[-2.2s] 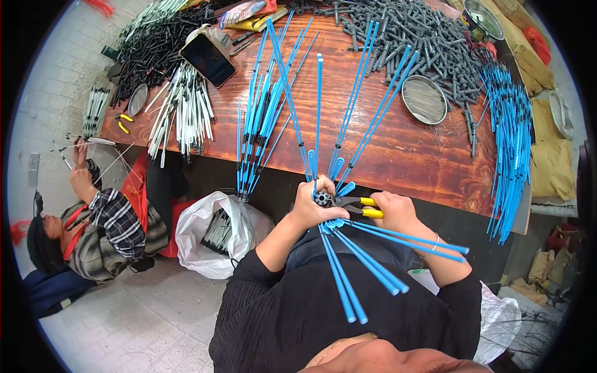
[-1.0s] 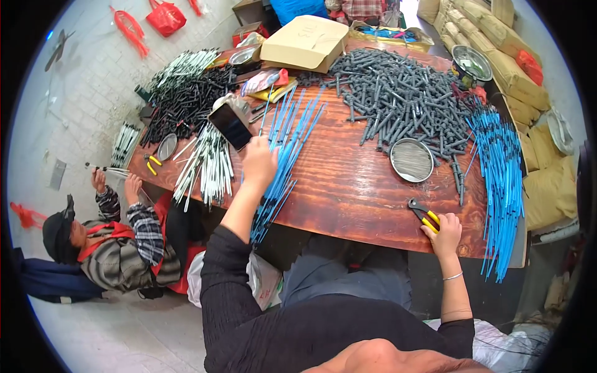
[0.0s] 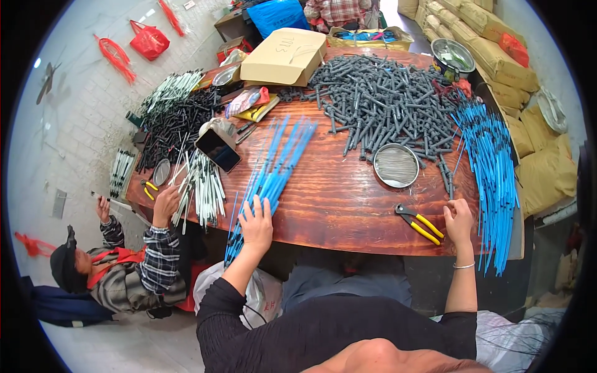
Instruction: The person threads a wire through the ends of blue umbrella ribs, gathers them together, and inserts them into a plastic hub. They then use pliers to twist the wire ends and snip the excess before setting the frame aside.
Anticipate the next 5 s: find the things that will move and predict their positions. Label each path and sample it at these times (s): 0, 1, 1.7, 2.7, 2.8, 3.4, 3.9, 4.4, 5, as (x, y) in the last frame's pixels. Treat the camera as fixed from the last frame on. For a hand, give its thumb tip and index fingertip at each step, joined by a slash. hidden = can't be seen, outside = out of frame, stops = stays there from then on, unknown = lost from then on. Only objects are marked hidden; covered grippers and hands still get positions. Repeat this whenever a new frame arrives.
assembled blue umbrella frame: (266, 185) (245, 170) stops
bunch of blue umbrella ribs: hidden hidden hidden hidden hidden (501, 169) (486, 145) (372, 202) (347, 205)
left hand: (265, 218)/(263, 198) (284, 215)/(273, 189) (311, 239)/(312, 227) (351, 203)/(354, 201) (346, 216)/(349, 215) (345, 222)/(347, 220) (341, 208)/(340, 205) (345, 170)/(349, 172) (316, 177)/(317, 180)
right hand: (447, 208)/(450, 205) (436, 216)/(435, 213) (474, 192)/(478, 193) (512, 168)/(512, 165) (510, 170)/(510, 168) (507, 151)/(512, 146) (480, 123)/(481, 120) (372, 201)/(373, 203) (357, 191)/(359, 195)

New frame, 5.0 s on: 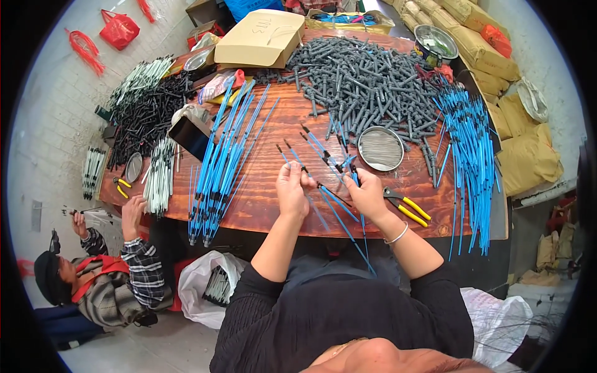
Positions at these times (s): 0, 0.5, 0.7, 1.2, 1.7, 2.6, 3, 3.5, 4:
bunch of blue umbrella ribs: (334, 191) (332, 189) (331, 193) (332, 204) (322, 206) (349, 210) (343, 205) (321, 199) (305, 206)
left hand: (300, 163)/(301, 166) (302, 168)/(303, 167) (314, 160)/(313, 158) (300, 174)/(301, 168) (288, 177)/(294, 170) (328, 202)/(330, 190) (316, 183)/(318, 174) (299, 183)/(299, 175) (287, 184)/(285, 177)
right hand: (344, 177)/(346, 180) (353, 171)/(353, 178) (339, 187)/(345, 192) (417, 148)/(416, 150) (447, 147)/(449, 151) (363, 210)/(363, 205) (396, 139)/(397, 137) (455, 117)/(458, 119) (457, 91)/(464, 94)

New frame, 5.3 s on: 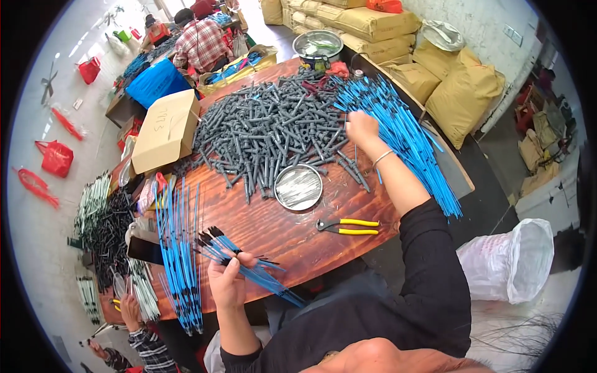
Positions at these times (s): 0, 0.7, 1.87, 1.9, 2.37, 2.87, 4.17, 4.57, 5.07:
bunch of blue umbrella ribs: (250, 269) (236, 272) (293, 320) (302, 323) (307, 295) (310, 305) (289, 282) stops
left hand: (232, 260)/(230, 251) (192, 259)/(231, 241) (319, 342)/(323, 338) (330, 346)/(336, 344) (319, 306)/(324, 301) (322, 313)/(325, 308) (299, 286)/(302, 278) stops
right hand: (350, 123)/(354, 124) (324, 129)/(319, 120) (291, 314)/(273, 294) (292, 319)/(273, 300) (324, 293)/(317, 286) (290, 174)/(293, 174) (314, 273)/(296, 273) (309, 272)/(290, 275) (304, 274)/(288, 275)

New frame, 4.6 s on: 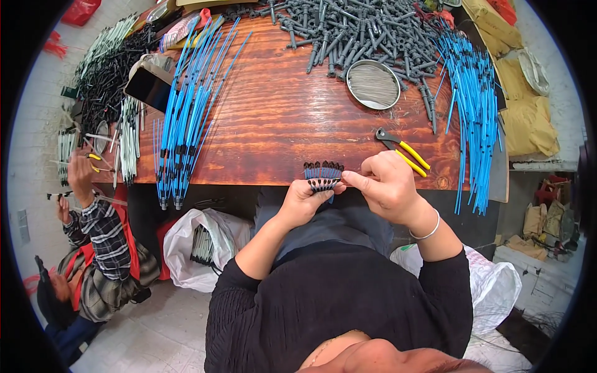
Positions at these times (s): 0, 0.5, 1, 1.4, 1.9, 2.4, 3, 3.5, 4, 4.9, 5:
bunch of blue umbrella ribs: (324, 181) (325, 180) (327, 179) (329, 178) (331, 177) (325, 196) (325, 184) (316, 176) stops
thin metal wire: (340, 181) (338, 180) (333, 179) (335, 180) (337, 185) (339, 189) (323, 183) (314, 166) stops
thin metal wire: hidden hidden hidden hidden hidden hidden hidden (358, 157) (356, 159) (340, 153) (340, 153)
left hand: (332, 192)/(341, 184) (332, 192)/(342, 184) (332, 193)/(342, 184) (336, 193)/(343, 185) (337, 192)/(344, 185) (332, 205)/(342, 198) (311, 179)/(339, 184) (302, 165)/(333, 175) stops
right hand: (365, 180)/(349, 173) (357, 180)/(345, 172) (356, 182)/(341, 173) (353, 183)/(339, 173) (341, 183)/(330, 169) (376, 88)/(379, 88) (380, 88)/(384, 87) (376, 164)/(361, 153) (376, 170)/(356, 156) (360, 165)/(341, 153) (355, 163)/(339, 152)

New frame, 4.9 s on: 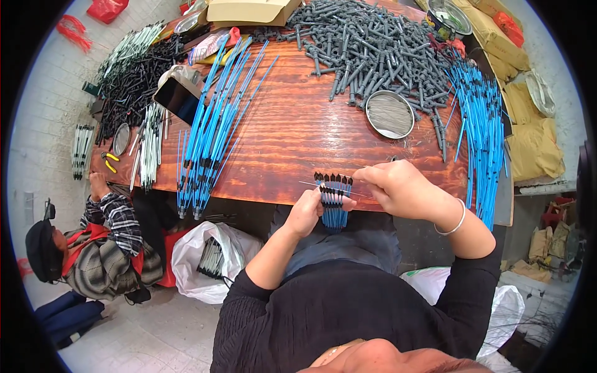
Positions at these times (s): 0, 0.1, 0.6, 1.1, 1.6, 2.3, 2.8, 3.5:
thin metal wire: (359, 178) (359, 178) (357, 178) (358, 172) (368, 179) (366, 171) (358, 180) (331, 185)
left hand: (321, 186)/(350, 199) (322, 186)/(349, 199) (322, 188)/(348, 198) (322, 187)/(348, 198) (319, 178)/(351, 197) (311, 174)/(351, 193) (317, 177)/(355, 194) (348, 205)/(354, 201)
right hand: (376, 190)/(360, 179) (372, 188)/(358, 177) (365, 183)/(362, 177) (363, 176)/(365, 170) (382, 178)/(379, 175) (377, 172)/(376, 170) (368, 181)/(369, 178) (367, 197)/(369, 180)

